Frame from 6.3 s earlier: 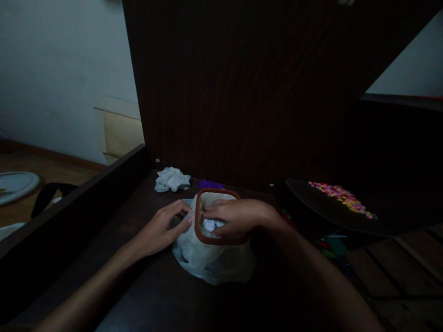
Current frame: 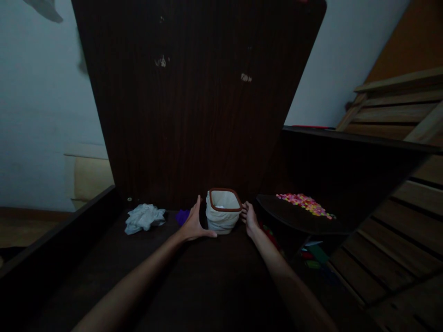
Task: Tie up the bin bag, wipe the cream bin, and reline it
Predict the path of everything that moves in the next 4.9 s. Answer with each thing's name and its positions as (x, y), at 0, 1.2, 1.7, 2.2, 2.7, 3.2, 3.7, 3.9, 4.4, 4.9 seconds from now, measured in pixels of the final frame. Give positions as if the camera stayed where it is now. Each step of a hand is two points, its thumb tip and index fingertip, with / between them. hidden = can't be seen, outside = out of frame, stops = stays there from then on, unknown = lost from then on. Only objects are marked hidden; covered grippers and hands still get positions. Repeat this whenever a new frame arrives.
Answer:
right hand: (242, 201)/(238, 203) (223, 248)/(221, 259) (210, 260)/(208, 264) (197, 273)/(193, 256) (196, 283)/(191, 258) stops

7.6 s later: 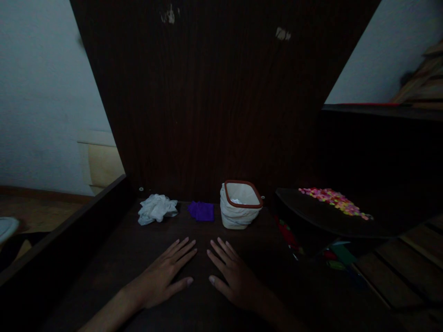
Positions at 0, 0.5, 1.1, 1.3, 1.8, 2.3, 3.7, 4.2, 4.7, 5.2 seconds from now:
small cream bin: (239, 206) (239, 206) (239, 206) (239, 206) (235, 209) (236, 207) (221, 241) (204, 258) (199, 263) (203, 265)
brown bin rim ring: (243, 194) (243, 194) (243, 194) (243, 194) (239, 193) (239, 195) (219, 227) (204, 248) stops
white plastic bin bag: (239, 213) (239, 213) (239, 213) (239, 213) (232, 216) (232, 212) (218, 239) (202, 247) (196, 263) (203, 274)
left hand: (190, 282)/(199, 250) (189, 281)/(199, 251) (190, 280)/(198, 250) (192, 280)/(199, 249) (207, 238)/(207, 215) (238, 220)/(223, 183) (220, 272)/(207, 209) (200, 294)/(192, 223) (199, 294)/(192, 225) (200, 296)/(190, 220)
right hand: (211, 282)/(205, 254) (211, 281)/(205, 253) (239, 211)/(231, 199) (237, 203)/(232, 196) (233, 207)/(232, 210) (233, 209)/(230, 211) (201, 258)/(204, 263) (176, 292)/(186, 287) (182, 294)/(188, 259) (222, 307)/(219, 209)

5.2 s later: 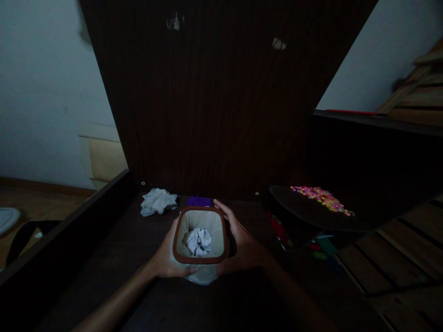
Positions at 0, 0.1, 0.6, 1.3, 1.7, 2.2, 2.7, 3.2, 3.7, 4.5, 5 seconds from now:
brown bin rim ring: (201, 235) (200, 235) (200, 235) (201, 236) (202, 235) (201, 234) (200, 234) (201, 233) (208, 225) (256, 246) (250, 248)
left hand: (197, 274)/(189, 212) (197, 275)/(190, 213) (197, 273)/(190, 212) (198, 271)/(191, 214) (197, 274)/(191, 214) (197, 275)/(190, 214) (197, 275)/(189, 213) (197, 276)/(190, 213) (195, 278)/(188, 213) (190, 275)/(186, 215) (188, 279)/(183, 213)
right hand: (216, 281)/(216, 202) (216, 286)/(215, 204) (211, 276)/(214, 209) (211, 277)/(215, 212) (214, 273)/(217, 209) (213, 272)/(218, 208) (214, 271)/(219, 208) (213, 269)/(216, 208) (222, 268)/(225, 201) (262, 271)/(257, 225) (258, 281)/(247, 230)

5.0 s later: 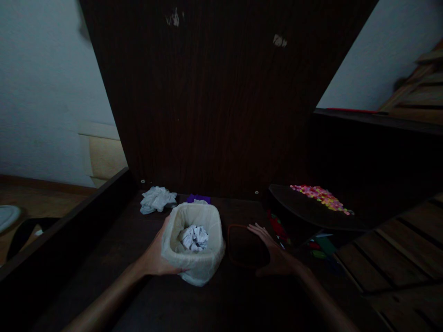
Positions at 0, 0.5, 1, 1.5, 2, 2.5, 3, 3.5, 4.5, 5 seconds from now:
white plastic bin bag: (194, 250) (193, 247) (193, 247) (194, 247) (193, 248) (192, 245) (190, 243) (190, 240) (190, 227) (195, 209)
left hand: (186, 276)/(183, 211) (180, 281)/(178, 207) (179, 272)/(172, 202) (165, 289)/(161, 209) (168, 253)/(177, 243) (163, 239)/(168, 238) (153, 244)/(156, 230) (151, 246)/(154, 225) (147, 228)/(151, 210) (152, 201)/(151, 179)
right hand: (257, 279)/(246, 229) (250, 278)/(237, 228) (213, 269)/(209, 244) (234, 247)/(225, 245) (228, 251)/(222, 248) (230, 252)/(229, 238) (233, 249)/(236, 235) (236, 249)/(235, 229) (244, 228)/(245, 212) (248, 208)/(251, 203)

